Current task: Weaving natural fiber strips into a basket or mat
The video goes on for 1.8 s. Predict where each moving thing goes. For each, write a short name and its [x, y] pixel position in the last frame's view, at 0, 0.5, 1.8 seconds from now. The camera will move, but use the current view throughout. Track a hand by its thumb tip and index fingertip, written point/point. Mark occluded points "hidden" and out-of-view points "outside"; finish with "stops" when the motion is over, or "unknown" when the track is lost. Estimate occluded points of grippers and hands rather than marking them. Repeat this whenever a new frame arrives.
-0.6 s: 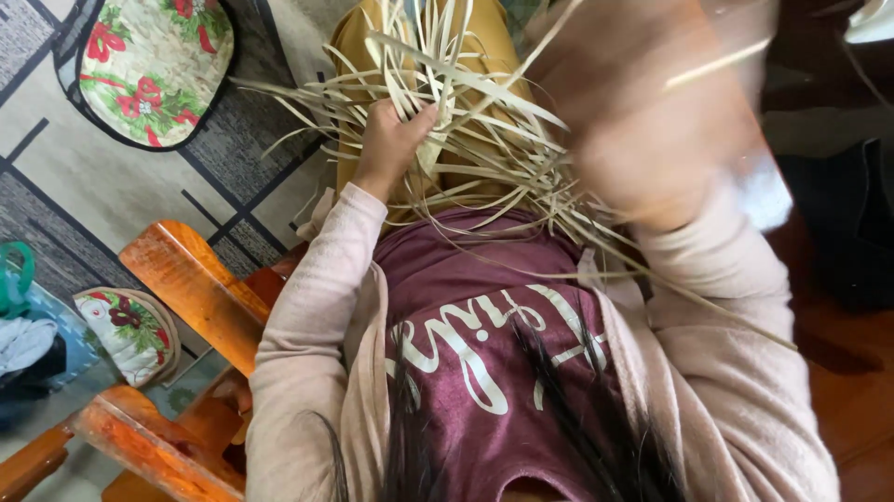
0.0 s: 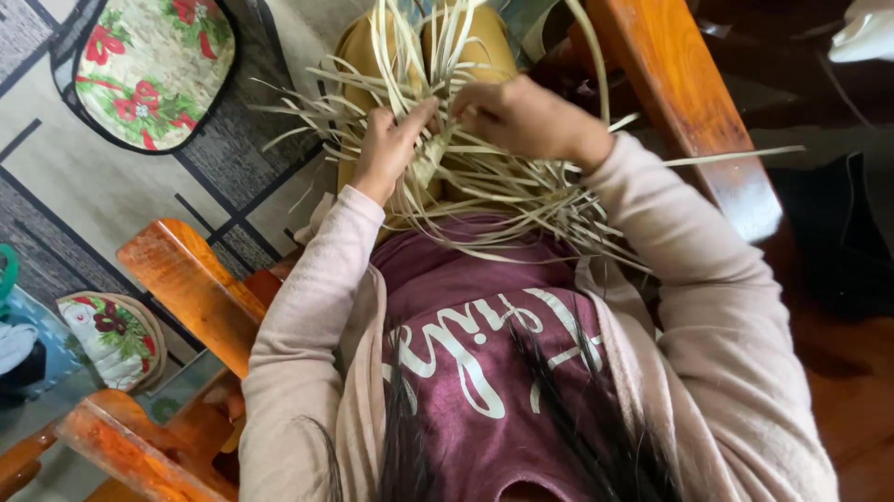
partly woven bundle of pale fiber strips: [430, 148] [427, 155] [435, 168]
left hand: [435, 104]/[405, 118] [431, 127]/[429, 122] [416, 164]/[411, 165]
right hand: [464, 115]/[457, 118] [445, 139]/[425, 135] [457, 149]/[467, 162]

